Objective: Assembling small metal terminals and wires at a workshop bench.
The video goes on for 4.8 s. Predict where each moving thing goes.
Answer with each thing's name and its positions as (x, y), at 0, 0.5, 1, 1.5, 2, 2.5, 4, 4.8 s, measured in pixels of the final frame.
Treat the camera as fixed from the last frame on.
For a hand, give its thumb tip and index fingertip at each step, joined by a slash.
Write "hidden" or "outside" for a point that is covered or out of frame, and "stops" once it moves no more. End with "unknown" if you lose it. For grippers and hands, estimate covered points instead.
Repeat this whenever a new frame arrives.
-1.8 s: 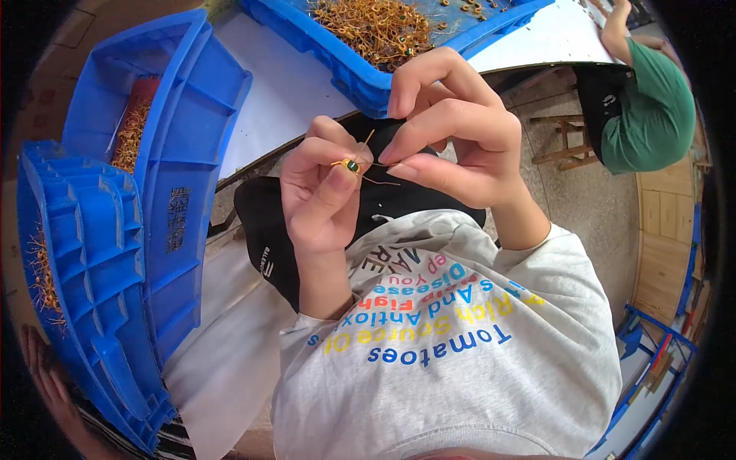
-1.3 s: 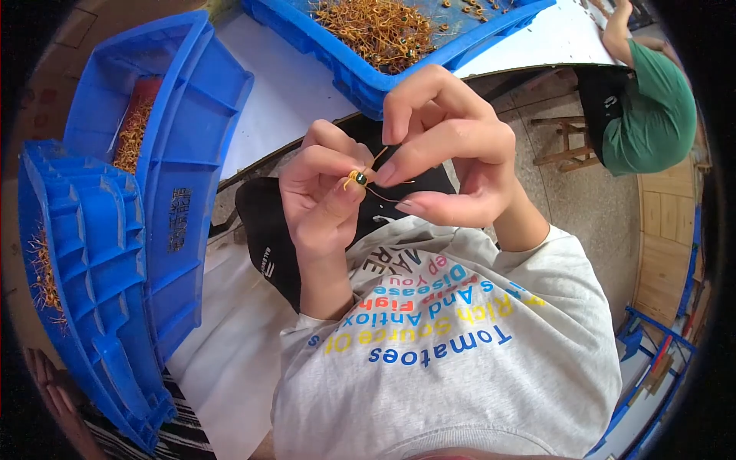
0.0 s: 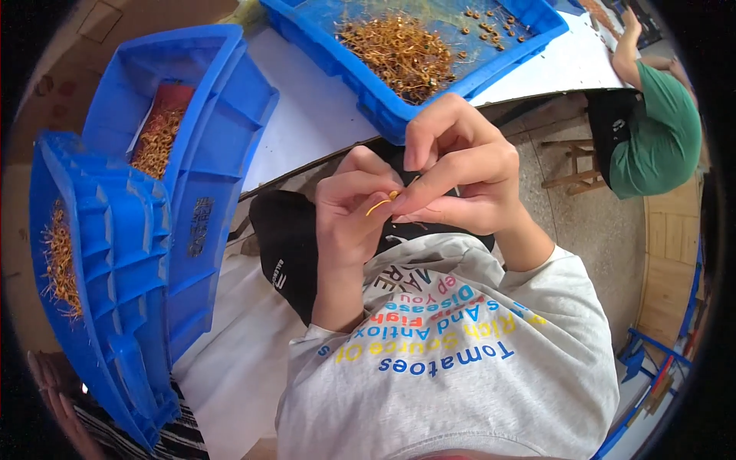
left hand: (392, 202)/(397, 193) (380, 203)/(385, 184) (382, 197)/(389, 186) (395, 194)/(404, 181) (436, 217)/(449, 211) (444, 232)/(452, 218) (401, 213)/(400, 193) (292, 197)/(324, 181)
right hand: (403, 214)/(404, 211) (387, 224)/(386, 215) (392, 215)/(388, 204) (409, 176)/(404, 169) (420, 66)/(417, 53) (303, 38)/(291, 21) (148, 71)/(150, 63) (311, 154)/(320, 154)

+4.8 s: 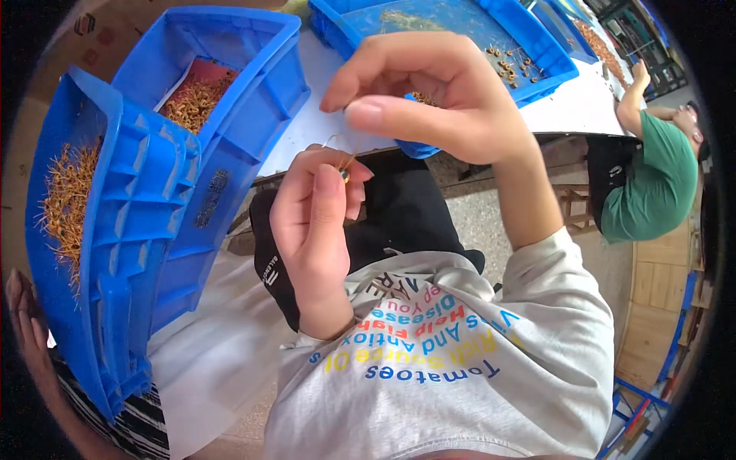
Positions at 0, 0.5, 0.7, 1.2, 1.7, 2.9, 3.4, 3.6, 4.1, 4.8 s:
small green ring coil with yellow and copper wire leads: (344, 175) (357, 160) (348, 162) (347, 159) (347, 155) (367, 170) (375, 183) (387, 199) (383, 188) (377, 187)
left hand: (327, 176)/(357, 169) (342, 164)/(358, 148) (334, 167)/(355, 150) (327, 161)/(365, 169) (326, 152)/(363, 165) (349, 171)/(371, 171) (355, 184)/(380, 173) (367, 197)/(390, 188) (367, 187)/(391, 185) (361, 189)/(388, 193)
right hand: (358, 138)/(365, 139) (364, 142)/(364, 139) (365, 141)/(365, 139) (367, 149)/(364, 146) (369, 151)/(366, 148) (379, 150)/(376, 148) (383, 156)/(380, 156) (387, 156)/(382, 151) (395, 154)/(390, 148) (392, 155)/(387, 154)

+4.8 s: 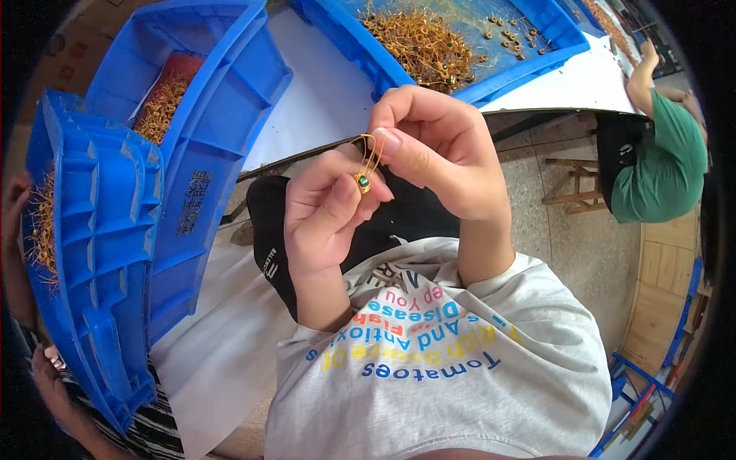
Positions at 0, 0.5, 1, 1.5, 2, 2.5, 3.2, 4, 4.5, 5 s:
small green ring coil with yellow and copper wire leads: (362, 183) (346, 145) (367, 143) (364, 140) (348, 145) (358, 160) (359, 165) (364, 154) (356, 153) (373, 160)
left hand: (344, 187)/(376, 188) (337, 150)/(353, 146) (369, 153)/(373, 147) (369, 153)/(373, 151) (342, 155)/(356, 150) (352, 170)/(360, 161) (355, 175)/(366, 164) (357, 168)/(363, 143) (356, 163)/(357, 150) (371, 167)/(369, 163)
right hand: (377, 144)/(373, 143) (381, 152)/(384, 144) (379, 138)/(379, 128) (376, 145)/(380, 143) (376, 168)/(380, 163) (377, 156)/(380, 155) (385, 155)/(388, 154) unknown

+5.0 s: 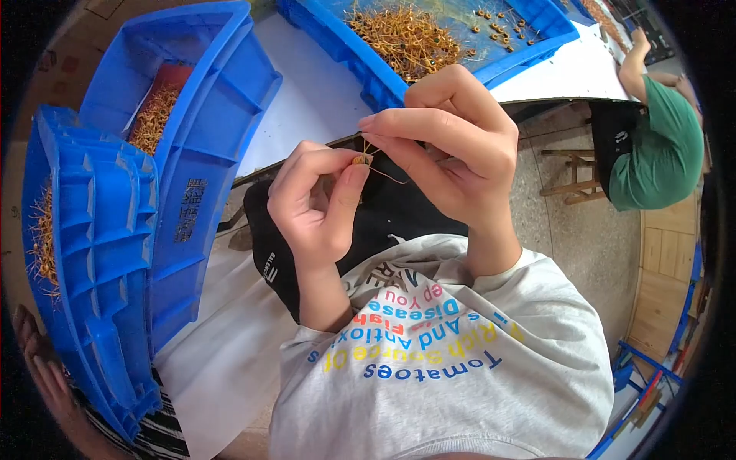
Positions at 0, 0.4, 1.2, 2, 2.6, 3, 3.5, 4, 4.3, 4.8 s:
small green ring coil with yellow and copper wire leads: (362, 160) (377, 187) (362, 180) (344, 176) (364, 180) (378, 173) (359, 156) (341, 148) (331, 155) (339, 159)
left hand: (362, 167)/(359, 163) (368, 191)/(372, 178) (350, 180)/(359, 180) (338, 177)/(343, 172) (352, 183)/(358, 177) (364, 178)/(370, 170) (350, 164)/(357, 158) (335, 162)/(341, 160) (325, 170)/(331, 164) (335, 172)/(334, 161)
right hand: (376, 141)/(374, 132) (373, 167)/(370, 165) (386, 155)/(386, 148) (382, 157)/(373, 138) (380, 150)/(383, 145) (374, 157)/(373, 152) (376, 149)/(374, 138) (371, 175)/(371, 158) (372, 175)/(378, 170) (382, 167)/(390, 158)

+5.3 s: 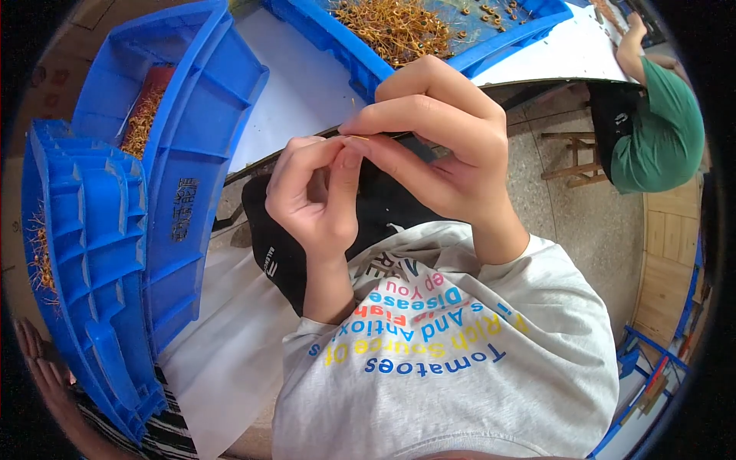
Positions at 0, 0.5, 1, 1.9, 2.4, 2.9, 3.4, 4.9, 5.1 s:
small green ring coil with yellow and copper wire leads: (350, 143) (367, 142) (336, 153) (364, 168) (338, 156) (325, 157) (321, 154) (318, 142) (301, 143)
left hand: (357, 152)/(352, 145) (367, 152)/(365, 147) (334, 160)/(335, 151) (362, 179)/(358, 172) (333, 166)/(334, 160) (322, 171)/(322, 156) (310, 167)/(322, 137) (303, 152)/(312, 125) (299, 156)/(301, 134)
right hand: (363, 145)/(358, 135) (372, 123)/(366, 119) (378, 107)/(379, 106) (364, 139)/(365, 141) (367, 140)/(367, 139) (359, 147)/(364, 146) (359, 141)/(356, 140) (348, 132)/(349, 124) (348, 138)/(349, 129)

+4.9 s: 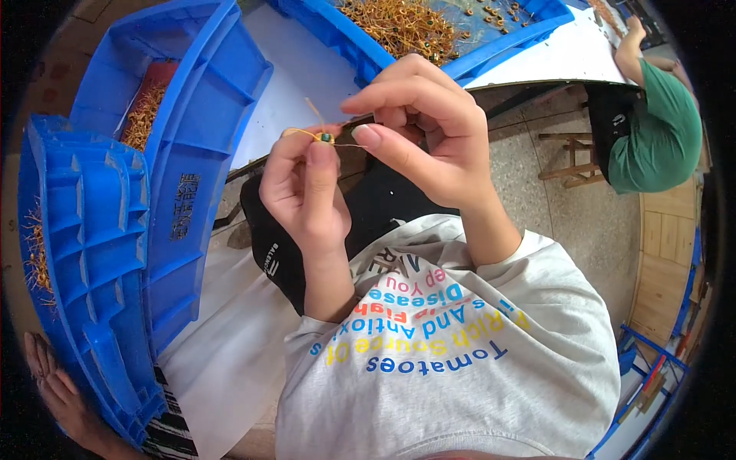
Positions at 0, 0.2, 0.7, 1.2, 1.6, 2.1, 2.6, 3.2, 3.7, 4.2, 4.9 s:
small green ring coil with yellow and copper wire leads: (325, 138) (308, 138) (328, 131) (326, 141) (337, 144) (363, 161) (358, 164) (338, 152) (341, 153) (337, 153) (357, 141)
left hand: (310, 148)/(319, 120) (306, 152)/(308, 129) (320, 149)/(322, 123) (312, 159)/(320, 132) (326, 162)/(335, 139) (350, 169)/(356, 146) (343, 172)/(354, 148) (333, 164)/(339, 146) (330, 166)/(329, 155) (341, 164)/(329, 156) (356, 157)/(352, 142)
right hand: (358, 128)/(359, 119) (357, 134)/(359, 125) (363, 138)/(367, 129) (370, 143)/(363, 125) (369, 133)/(364, 130) (372, 131)/(372, 131) (361, 126)/(369, 131) (382, 119)/(386, 119) (394, 132)/(400, 131) (391, 161)/(391, 153) (400, 132)/(404, 125)

